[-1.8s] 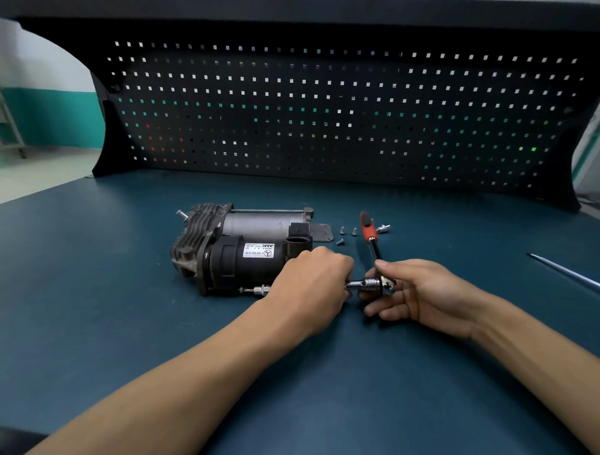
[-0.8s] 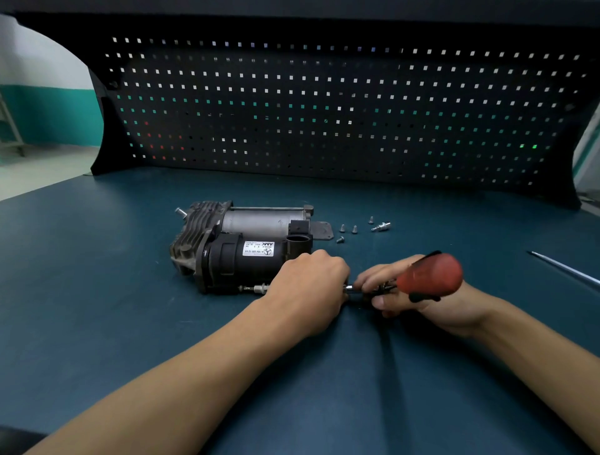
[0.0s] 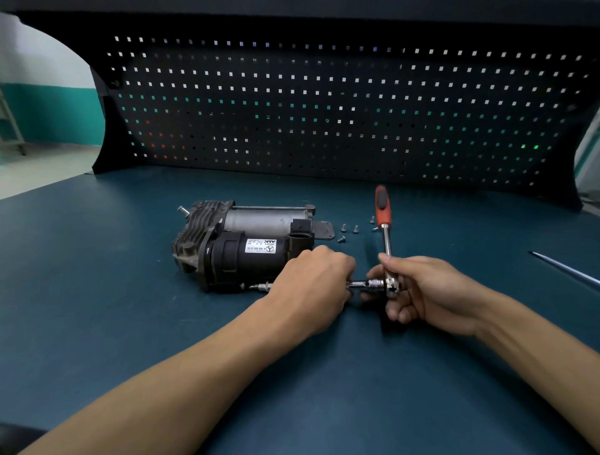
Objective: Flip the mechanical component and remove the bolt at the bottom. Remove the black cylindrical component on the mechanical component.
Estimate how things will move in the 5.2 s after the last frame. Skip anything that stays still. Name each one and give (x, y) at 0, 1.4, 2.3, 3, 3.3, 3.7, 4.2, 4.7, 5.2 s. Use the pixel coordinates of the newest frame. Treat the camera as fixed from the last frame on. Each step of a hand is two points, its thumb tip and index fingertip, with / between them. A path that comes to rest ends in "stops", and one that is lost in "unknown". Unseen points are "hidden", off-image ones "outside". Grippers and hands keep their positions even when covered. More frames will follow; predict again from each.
red-handled ratchet wrench with extension: (390, 284) (477, 293) (481, 265) stops
long silver bolt: (239, 286) (238, 286) (238, 286) (239, 286) (240, 286) (240, 286) (251, 290) (279, 295) (333, 246)
left hand: (346, 287)/(342, 282) (378, 296)/(367, 293) (233, 254)/(229, 231) (229, 273)/(223, 229) (228, 275)/(225, 229) (229, 289)/(227, 223) (231, 290)/(229, 227) (231, 290)/(227, 226) (250, 288)/(243, 237)
right hand: (376, 257)/(366, 278) (462, 281)/(475, 290) (268, 313)/(276, 320) (237, 281)/(247, 289) (238, 281)/(249, 293) (246, 282)/(262, 297) (272, 283)/(280, 296) (279, 296)/(301, 303) (337, 255)/(346, 266)

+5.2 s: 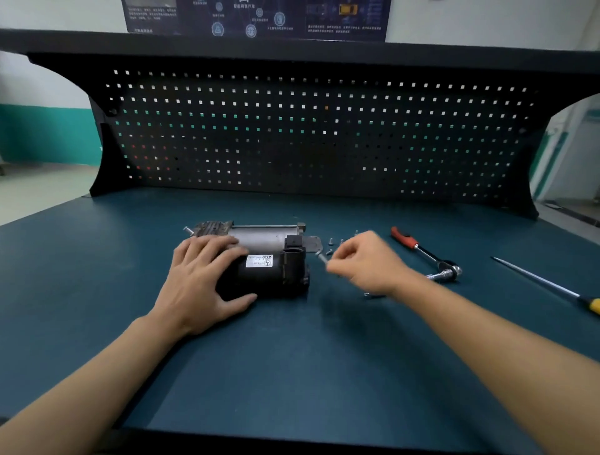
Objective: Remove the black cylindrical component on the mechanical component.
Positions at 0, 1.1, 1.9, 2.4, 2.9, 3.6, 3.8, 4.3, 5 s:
red-handled ratchet wrench with extension: (449, 271) (449, 271) (449, 271) (449, 271) (449, 271) (426, 278) (443, 267) (437, 253) (447, 256)
black cylindrical component: (262, 269) (265, 269) (327, 193) (322, 199) stops
long silver bolt: (323, 258) (349, 261) hidden hidden (337, 252) stops
finned metal compressor body: (243, 238) (243, 238) (243, 238) (243, 238) (252, 250) (251, 265) (253, 262) (259, 257) (254, 260)
left hand: (253, 296)/(245, 252) (255, 294)/(253, 256) (333, 208)/(328, 194) (331, 208)/(322, 203) (314, 214)/(292, 236) (320, 242)/(307, 245) (333, 249)/(316, 238) (330, 277)/(333, 243) (324, 280)/(334, 233)
right hand: (327, 265)/(335, 274) (357, 259)/(355, 263) (340, 261)/(344, 268) (351, 252)/(348, 251) (366, 249)/(357, 231) (422, 271)/(426, 271) (432, 255)/(434, 254) (426, 223)/(432, 229) (433, 228)/(441, 233)

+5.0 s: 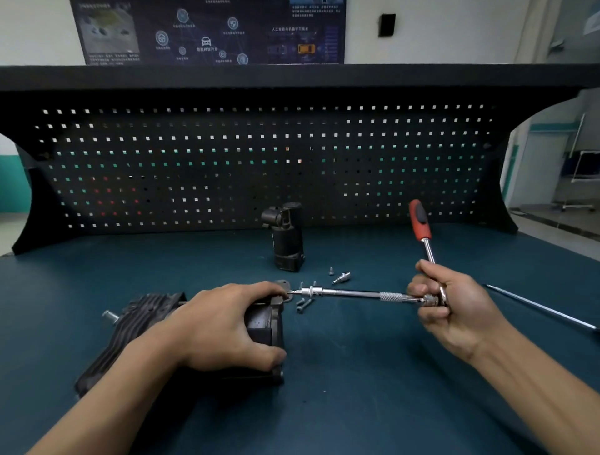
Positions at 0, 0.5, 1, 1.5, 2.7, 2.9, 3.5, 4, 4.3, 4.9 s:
red-handled ratchet wrench with extension: (437, 298) (431, 304) (425, 312) (421, 309) (431, 308) (430, 298) (422, 305) (440, 284) (437, 283) (430, 280)
finned metal compressor body: (186, 340) (187, 340) (186, 341) (188, 343) (189, 340) (188, 341) (186, 342) (186, 342) (182, 342) (196, 333)
left hand: (285, 357)/(296, 286) (286, 355)/(298, 289) (284, 357)/(299, 288) (283, 355)/(298, 290) (286, 345)/(302, 294) (285, 347)/(302, 295) (279, 351)/(298, 296) (280, 350)/(299, 292) (278, 348)/(297, 295) (284, 338)/(303, 292)
right hand: (416, 263)/(426, 270) (409, 270)/(419, 277) (402, 287)/(406, 289) (388, 279)/(409, 287) (399, 248)/(403, 272) (394, 266)/(406, 283) (388, 275)/(409, 291) (402, 259)/(416, 276) (421, 254)/(418, 278) (399, 263)/(399, 281)

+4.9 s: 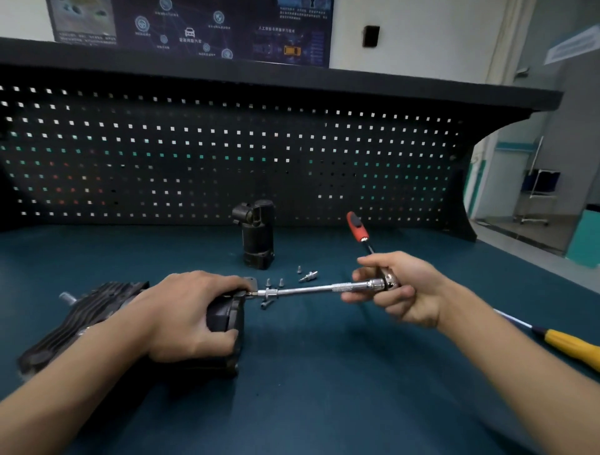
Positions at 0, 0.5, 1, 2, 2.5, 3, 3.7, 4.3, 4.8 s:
red-handled ratchet wrench with extension: (384, 281) (388, 306) (387, 295) (388, 305) (389, 309) (392, 292) (387, 310) (383, 311) (386, 299)
left hand: (238, 334)/(261, 289) (236, 330)/(249, 279) (232, 330)/(246, 284) (231, 329)/(245, 294) (230, 331)/(244, 291) (232, 330)/(245, 294) stops
right hand: (357, 264)/(356, 281) (357, 302)/(346, 300) (348, 313)/(346, 294) (354, 277)/(345, 320) (357, 297)/(348, 306) (357, 306)/(352, 290) (357, 270)/(347, 320) (347, 304)/(350, 315) (347, 316)/(345, 303)

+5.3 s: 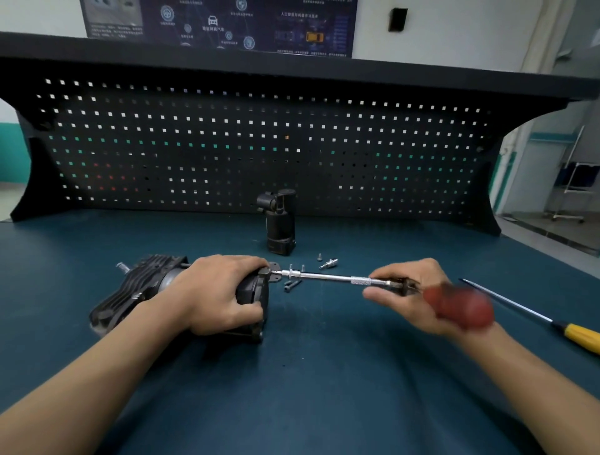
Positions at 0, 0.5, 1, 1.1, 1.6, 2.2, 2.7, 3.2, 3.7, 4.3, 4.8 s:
red-handled ratchet wrench with extension: (405, 286) (405, 287) (408, 287) (409, 286) (406, 277) (403, 280) (400, 299) (404, 286) (408, 285) (400, 299) (401, 291)
left hand: (262, 303)/(273, 272) (258, 305)/(271, 269) (257, 307)/(271, 274) (256, 308)/(270, 275) (255, 308)/(269, 273) (256, 303)/(266, 270) (252, 313)/(269, 287) (249, 312)/(266, 276) (251, 311)/(269, 275) (250, 311)/(264, 283) (249, 312)/(267, 282)
right hand: (363, 291)/(368, 289) (379, 261)/(365, 302) (375, 296)/(372, 293) (369, 304)/(369, 295) (373, 287)/(368, 266) (369, 257)/(366, 282) (371, 283)/(367, 310) (373, 265)/(369, 284) (372, 274)/(369, 280) (368, 276)/(364, 315) (363, 286)/(368, 296)

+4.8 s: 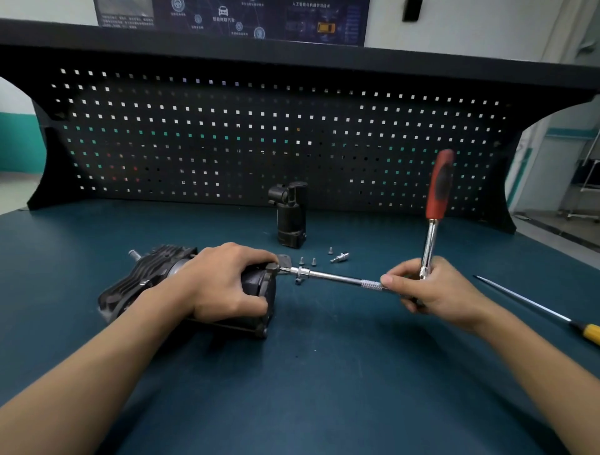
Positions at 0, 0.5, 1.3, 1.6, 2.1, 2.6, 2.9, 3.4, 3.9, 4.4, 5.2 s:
red-handled ratchet wrench with extension: (420, 286) (422, 275) (418, 293) (417, 291) (420, 279) (416, 275) (420, 281) (416, 292) (421, 279) (420, 274) (420, 292)
right hand: (380, 280)/(385, 291) (385, 273)/(385, 261) (388, 255)/(375, 306) (384, 277)/(376, 297) (380, 290)/(382, 279) (387, 267)/(389, 264) (379, 282)/(380, 294) (383, 273)/(381, 304) (378, 287)/(377, 280) (384, 266)/(384, 264) (392, 244)/(378, 302)

